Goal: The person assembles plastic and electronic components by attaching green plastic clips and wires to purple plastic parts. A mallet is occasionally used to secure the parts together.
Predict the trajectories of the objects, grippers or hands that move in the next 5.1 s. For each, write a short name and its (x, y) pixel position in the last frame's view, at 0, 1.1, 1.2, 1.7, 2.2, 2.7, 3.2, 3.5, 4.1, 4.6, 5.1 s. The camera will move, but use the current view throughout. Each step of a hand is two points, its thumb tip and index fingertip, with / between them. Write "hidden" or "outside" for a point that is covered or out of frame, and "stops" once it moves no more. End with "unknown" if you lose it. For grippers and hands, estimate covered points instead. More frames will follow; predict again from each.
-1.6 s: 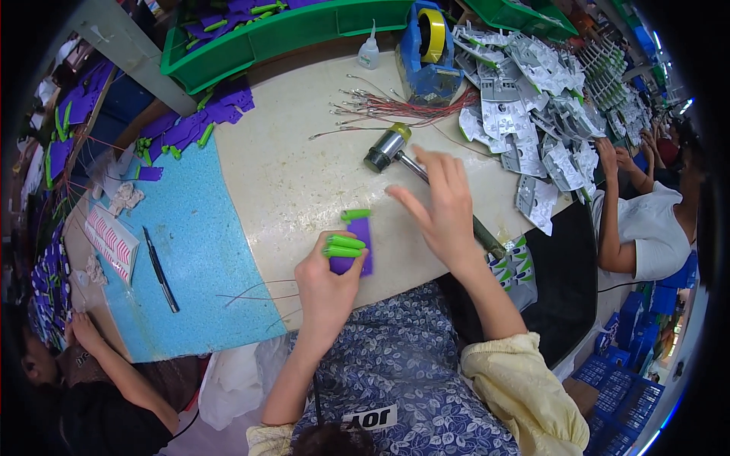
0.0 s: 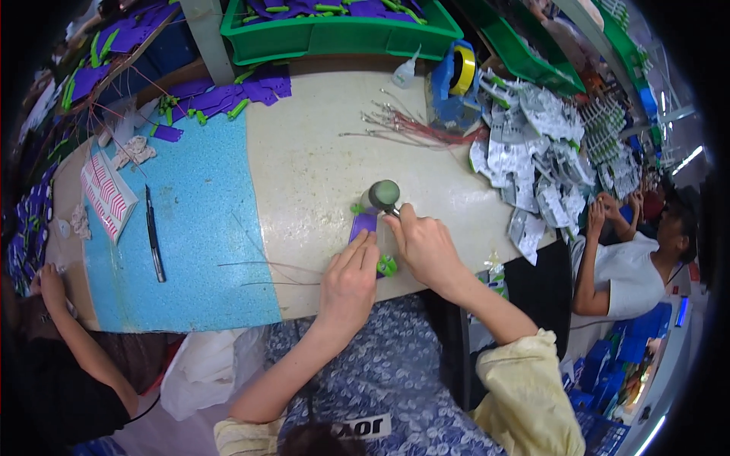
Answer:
mallet with yellow and black head: (395, 212) (440, 186) (440, 186) (428, 190) (432, 235) (481, 223) (430, 183) (414, 185) (408, 133) outside outside
bunch of wired purple parts with green clips: (367, 239) (354, 288) (356, 289) (350, 253) (363, 252) (369, 246) (366, 230) (315, 247) (101, 50) (83, 78) (83, 78)
left hand: (366, 274)/(374, 236) (384, 278)/(366, 276) (385, 278)/(368, 277) (354, 279)/(355, 253) (361, 283)/(361, 262) (366, 274)/(366, 257) (362, 248)/(353, 231) (345, 248)/(291, 225) (108, 37)/(79, 45) (296, 19)/outside (323, 42)/outside
right hand: (388, 214)/(405, 220) (374, 283)/(389, 260) (374, 281)/(390, 260) (424, 205)/(443, 186) (425, 252)/(417, 243) (468, 237)/(461, 262) (428, 191)/(438, 200) (409, 192)/(425, 197) (407, 154)/(422, 147) outside (318, 14)/outside

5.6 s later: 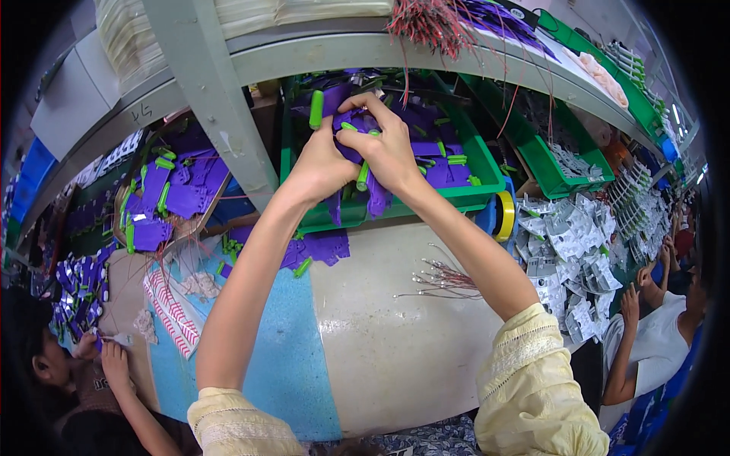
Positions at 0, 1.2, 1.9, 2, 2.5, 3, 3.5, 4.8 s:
large bunch of purple parts with green clips: (354, 148) (361, 288) (361, 294) (361, 294) (361, 294) (361, 294) (351, 301) (324, 346)
small bunch of purple parts with green clips: hidden hidden hidden hidden (500, 329) (454, 366) (379, 281) (365, 376)
left hand: (359, 168)/(350, 120) (375, 321)/(342, 276) (399, 350)/(388, 331) (414, 342)/(405, 323) (430, 301)/(428, 279) (406, 335)/(413, 334) (338, 299)/(323, 281) (345, 329)/(359, 318)
right hand: (343, 135)/(347, 112) (382, 291)/(375, 280) (406, 384)/(402, 361) (420, 377)/(420, 355) (493, 329)/(490, 324) (425, 360)/(435, 341) (381, 289)/(374, 267) (374, 366)/(356, 350)

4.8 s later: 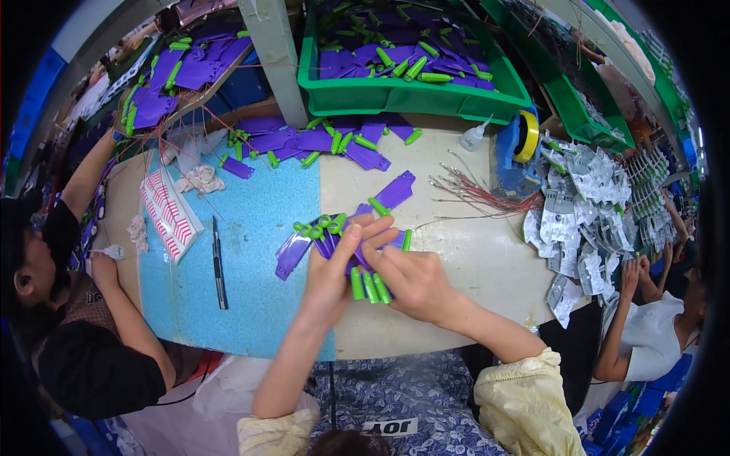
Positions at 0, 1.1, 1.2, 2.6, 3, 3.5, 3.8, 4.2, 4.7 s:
large bunch of purple parts with green clips: (328, 236) (349, 256) (351, 258) (374, 241) (360, 253) (311, 245) (326, 244) (337, 248) (309, 267)
small bunch of purple parts with green clips: (371, 283) (398, 281) (405, 279) (431, 254) (452, 235) (391, 169) (389, 213) (383, 258) (362, 222)
left hand: (353, 223)/(369, 216) (370, 251)/(363, 247) (372, 254)/(359, 251) (389, 228)/(385, 217) (379, 259)/(374, 253) (329, 226)/(327, 224) (341, 224)/(346, 213) (359, 243)/(357, 232) (324, 248)/(323, 235)
right hand: (380, 275)/(364, 248) (398, 273)/(394, 244) (404, 265)/(405, 243) (393, 276)/(408, 259) (434, 233)/(440, 216) (393, 175)/(403, 158) (365, 229)/(375, 216) (382, 250)/(373, 223) (358, 238)/(361, 222)

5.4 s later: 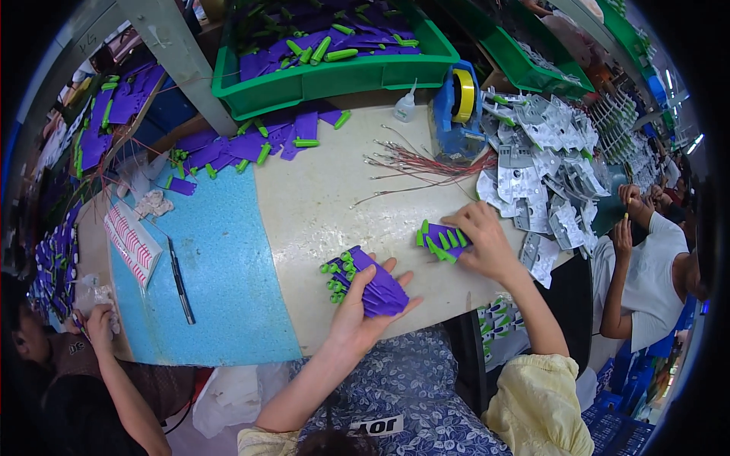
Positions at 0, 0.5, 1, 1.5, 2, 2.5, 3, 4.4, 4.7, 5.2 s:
small bunch of purple parts with green clips: (443, 239) (456, 213) stops
purple part with green clip: hidden hidden hidden hidden hidden hidden hidden (349, 244) (358, 208) (361, 210)
thin red wire with LED: hidden hidden hidden hidden hidden hidden hidden (381, 192) (389, 190) (391, 216)
left hand: (374, 265)/(377, 255) (386, 278)/(425, 290) (298, 261)/(274, 213) (248, 228)/(243, 217) (257, 239)/(232, 195) (335, 235)/(347, 226) (401, 230)/(388, 229) (347, 257)/(351, 242) (343, 223)/(353, 204) (358, 230)/(351, 180)
right hand: (459, 251)/(448, 221) (358, 239)/(350, 233) (297, 251)/(296, 225) (281, 258)/(263, 230) (278, 216)/(287, 204) (371, 225)/(371, 192) (406, 263)/(396, 221) (364, 193)/(365, 187) (385, 197)/(387, 189) (365, 218)/(361, 212)

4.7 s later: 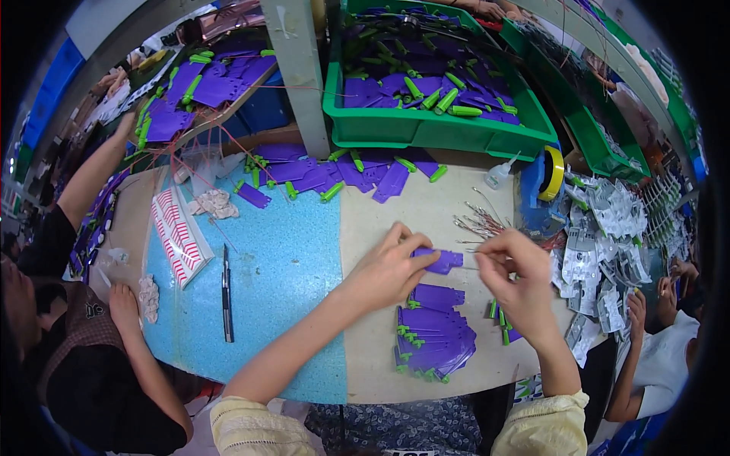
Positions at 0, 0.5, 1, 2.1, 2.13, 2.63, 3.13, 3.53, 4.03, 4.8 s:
purple part with green clip: (437, 261) (441, 264) (445, 266) (445, 252) (444, 252) (445, 253) (447, 253) (429, 260) (422, 251) (448, 261)
purple part with green clip: (436, 296) (436, 296) (436, 296) (436, 296) (436, 296) (436, 296) (436, 296) (436, 296) (435, 290) (450, 285)
thin red wire with LED: (485, 253) (469, 275) (466, 279) (489, 240) (488, 239) (483, 246) (477, 245) (466, 238) (452, 230) (452, 230)
left hand: (421, 274)/(434, 256) (433, 283)/(440, 233) (436, 285)/(440, 245) (432, 285)/(426, 267) (432, 285)/(424, 267) (435, 283)/(449, 223) (436, 283)/(444, 259) (435, 282)/(438, 225) (415, 308)/(422, 295) (427, 276)/(452, 262)
right hand: (480, 259)/(485, 253) (444, 272)/(441, 266) (448, 278)/(441, 271) (561, 198)/(555, 209) (562, 194)/(554, 206) (493, 267)/(482, 271) (455, 274)/(449, 258) (441, 265)/(446, 265) (445, 241)/(444, 232) (477, 238)/(477, 235)

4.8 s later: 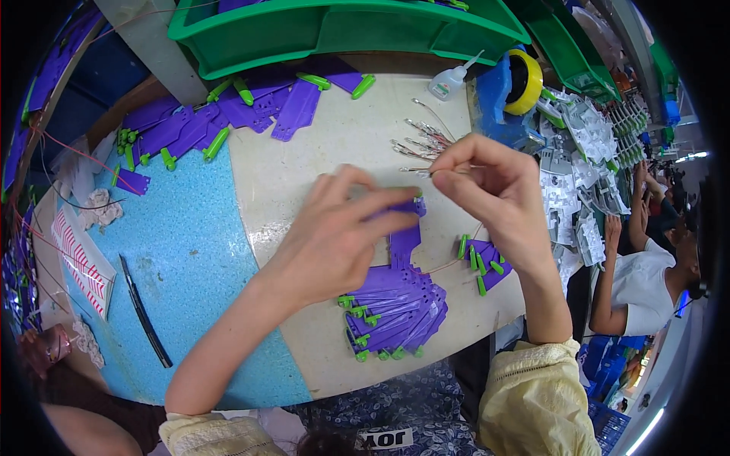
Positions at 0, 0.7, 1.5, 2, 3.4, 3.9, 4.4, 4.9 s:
purple part with green clip: (394, 209) (338, 164) stops
purple part with green clip: (403, 242) (354, 223) (374, 224) (381, 210) (372, 206) (376, 205) (380, 207) (370, 210)
thin red wire with LED: (445, 171) (417, 219) (409, 232) (408, 211) (426, 178) (431, 178) (430, 176) (412, 184)
left hand: (369, 233)/(400, 211) (330, 253)/(334, 226) (371, 251)/(360, 200) (368, 251)/(361, 214) (364, 254)/(351, 235) (364, 251)/(345, 237) (375, 248)/(386, 173) (360, 231)/(371, 205)
right hand: (437, 181)/(435, 176) (419, 222)/(423, 214) (382, 240)/(371, 230) (397, 208)/(397, 208) (538, 125)/(535, 123) (519, 145)/(516, 157) (391, 240)/(374, 222) (413, 144)/(413, 137)

